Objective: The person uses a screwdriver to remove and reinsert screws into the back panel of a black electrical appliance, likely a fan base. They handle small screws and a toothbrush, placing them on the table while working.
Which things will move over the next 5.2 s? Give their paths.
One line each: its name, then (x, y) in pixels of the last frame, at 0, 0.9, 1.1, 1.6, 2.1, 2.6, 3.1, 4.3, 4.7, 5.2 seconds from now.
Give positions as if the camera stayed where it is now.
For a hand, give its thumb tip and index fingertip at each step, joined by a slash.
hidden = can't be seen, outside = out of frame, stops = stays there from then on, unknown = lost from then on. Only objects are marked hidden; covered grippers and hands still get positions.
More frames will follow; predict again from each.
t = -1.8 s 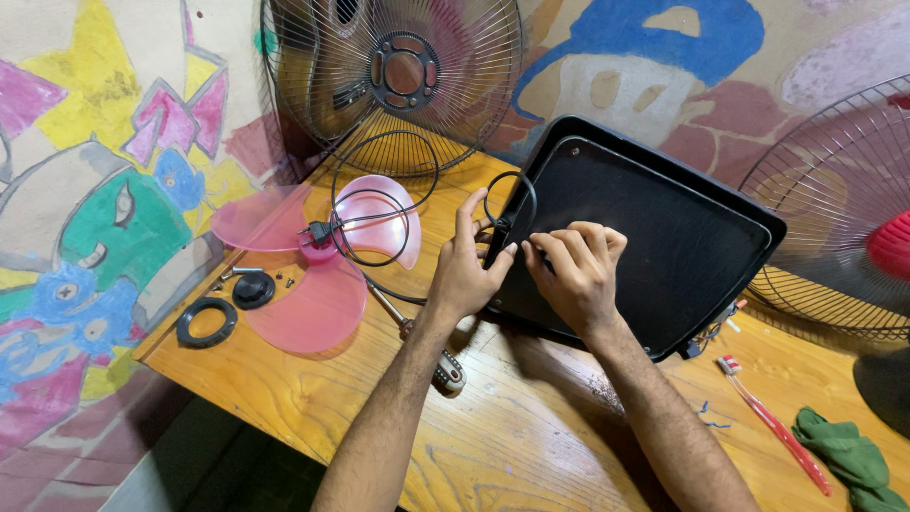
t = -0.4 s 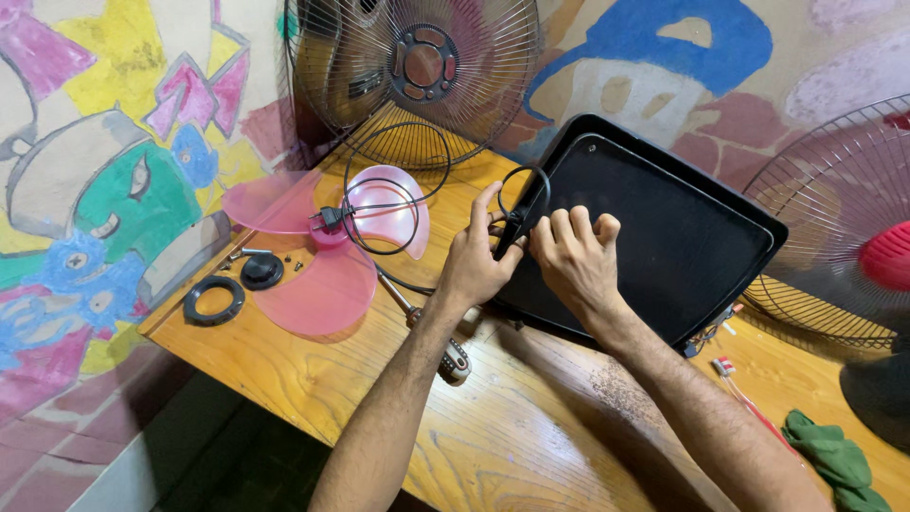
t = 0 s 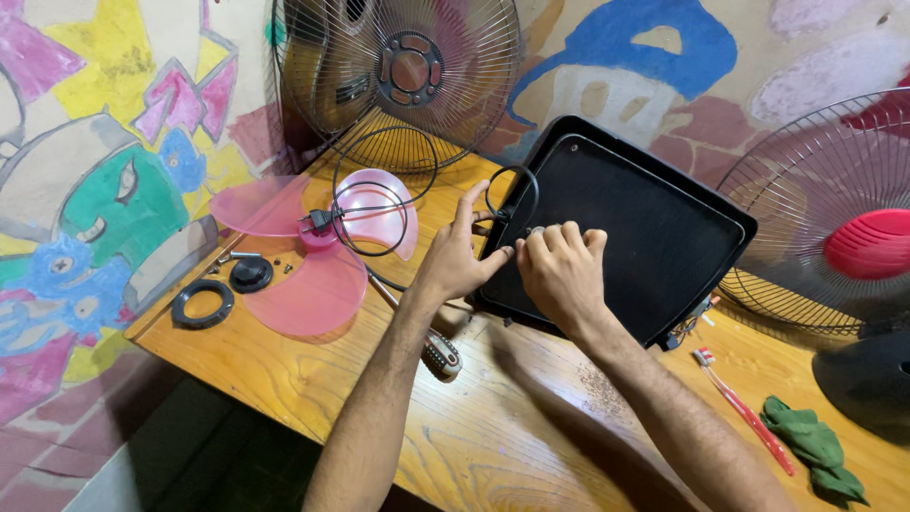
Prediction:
screwdriver with patterned handle: (428, 341) (417, 329) (425, 325) (543, 302) (573, 322) (528, 320) (521, 315) (534, 308) (545, 306) (535, 307)
left hand: (508, 254)/(481, 180) (462, 220)/(462, 196) (461, 216)/(462, 199) (492, 216)/(488, 208) (533, 261)/(519, 243) (514, 249)/(502, 236) (510, 240)/(499, 242) (531, 249)/(525, 242) (523, 248)/(524, 236) (521, 241)/(524, 232)
right hand: (518, 243)/(536, 257) (410, 339)/(415, 295) (429, 338)/(429, 302) (561, 299)/(531, 286) (583, 303)/(572, 286) (538, 296)/(520, 282) (532, 291)/(515, 279) (531, 363)/(517, 289) (540, 335)/(540, 315) (536, 350)/(520, 332)

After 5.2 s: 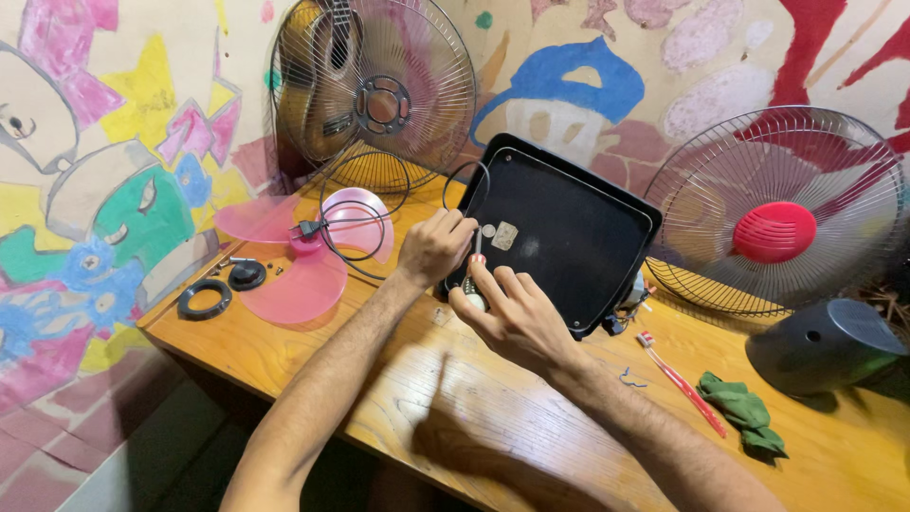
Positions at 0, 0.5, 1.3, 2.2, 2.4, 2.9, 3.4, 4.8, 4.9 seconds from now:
screwdriver with patterned handle: (475, 276) (471, 267) (470, 262) (470, 264) (466, 262) (468, 259) (465, 266) (455, 261) (456, 264)
left hand: (470, 234)/(470, 225) (472, 233)/(469, 190) (473, 234)/(476, 203) (478, 237)/(478, 219) (478, 238)/(477, 229) (478, 240)/(475, 229) (473, 242)/(479, 230) (472, 234)/(471, 219) (473, 234)/(470, 218)
right hand: (476, 308)/(459, 290) (473, 291)/(454, 274) (461, 289)/(450, 278) (469, 296)/(449, 269) (456, 296)/(445, 276) (461, 290)/(444, 268) (457, 298)/(442, 288) (442, 303)/(421, 287) (444, 303)/(428, 291)

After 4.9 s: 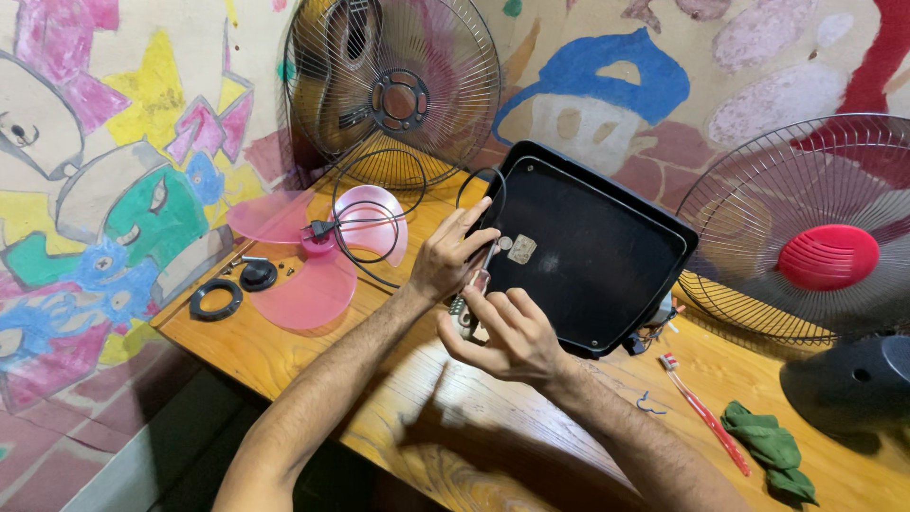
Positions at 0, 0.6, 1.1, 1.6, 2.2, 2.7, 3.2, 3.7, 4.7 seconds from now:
screwdriver with patterned handle: (473, 289) (482, 285) (482, 281) (488, 283) (488, 287) (488, 288) (498, 278) (496, 284) (493, 284)
left hand: (495, 249)/(492, 232) (494, 250)/(494, 238) (483, 249)/(476, 190) (486, 246)/(484, 182) stops
right hand: (459, 329)/(442, 319) (447, 344)/(448, 336) (467, 330)/(447, 303) (487, 309)/(466, 297) (484, 307)/(472, 299) (483, 328)/(482, 303) (503, 313)/(492, 291) (498, 302)/(498, 293) (495, 290)/(505, 319)

